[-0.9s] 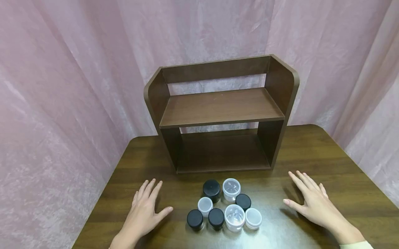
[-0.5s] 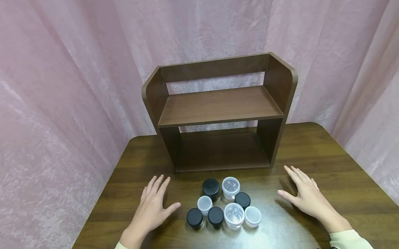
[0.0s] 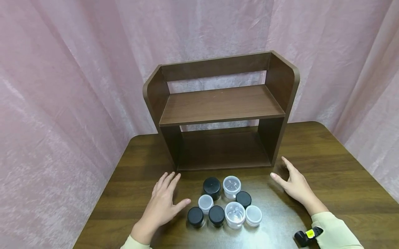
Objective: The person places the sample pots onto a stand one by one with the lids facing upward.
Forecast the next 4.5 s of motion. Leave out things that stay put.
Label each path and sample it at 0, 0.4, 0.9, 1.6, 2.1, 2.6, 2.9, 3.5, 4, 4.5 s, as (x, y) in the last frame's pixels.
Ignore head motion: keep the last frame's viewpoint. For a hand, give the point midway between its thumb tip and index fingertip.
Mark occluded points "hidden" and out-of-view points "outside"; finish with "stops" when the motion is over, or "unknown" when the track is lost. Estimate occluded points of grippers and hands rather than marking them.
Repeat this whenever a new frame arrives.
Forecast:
large black sample pot: (212, 187) (212, 187) (212, 187) (213, 186) (212, 185) (213, 180) (215, 176) (226, 162) (239, 135) (253, 112)
left hand: (184, 186) (199, 183) (213, 182) (213, 183) (213, 181) (213, 176) (215, 172) (227, 159) (239, 132) (253, 107)

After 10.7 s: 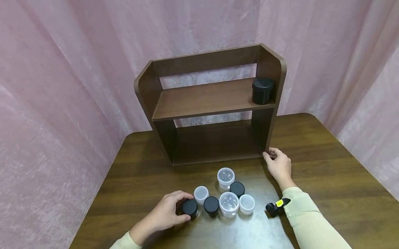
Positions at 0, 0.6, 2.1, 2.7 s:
small black sample pot: (190, 208) (185, 197) (203, 155) (232, 130)
left hand: (190, 206) (184, 196) (202, 153) (230, 128)

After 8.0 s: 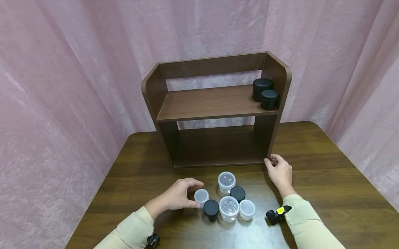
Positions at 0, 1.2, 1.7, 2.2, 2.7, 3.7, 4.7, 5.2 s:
small translucent sample pot: (201, 197) (201, 198) (200, 197) (199, 192) (199, 186) (211, 174) (234, 103) (239, 93)
left hand: (201, 194) (202, 196) (200, 195) (198, 191) (197, 185) (210, 174) (231, 100) (237, 90)

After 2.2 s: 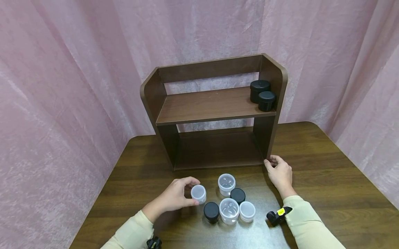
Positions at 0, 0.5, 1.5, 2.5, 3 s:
small translucent sample pot: (199, 194) (198, 188) (210, 176) (230, 105) (236, 95)
left hand: (198, 193) (197, 187) (209, 176) (227, 102) (234, 92)

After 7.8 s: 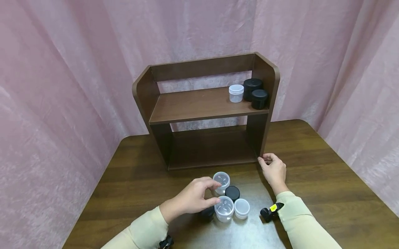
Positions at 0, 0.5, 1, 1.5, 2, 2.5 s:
large translucent sample pot: (224, 208) (225, 208) (224, 208) (223, 205) (221, 199) (220, 185)
left hand: (219, 192) (223, 204) (223, 205) (222, 202) (220, 196) (219, 182)

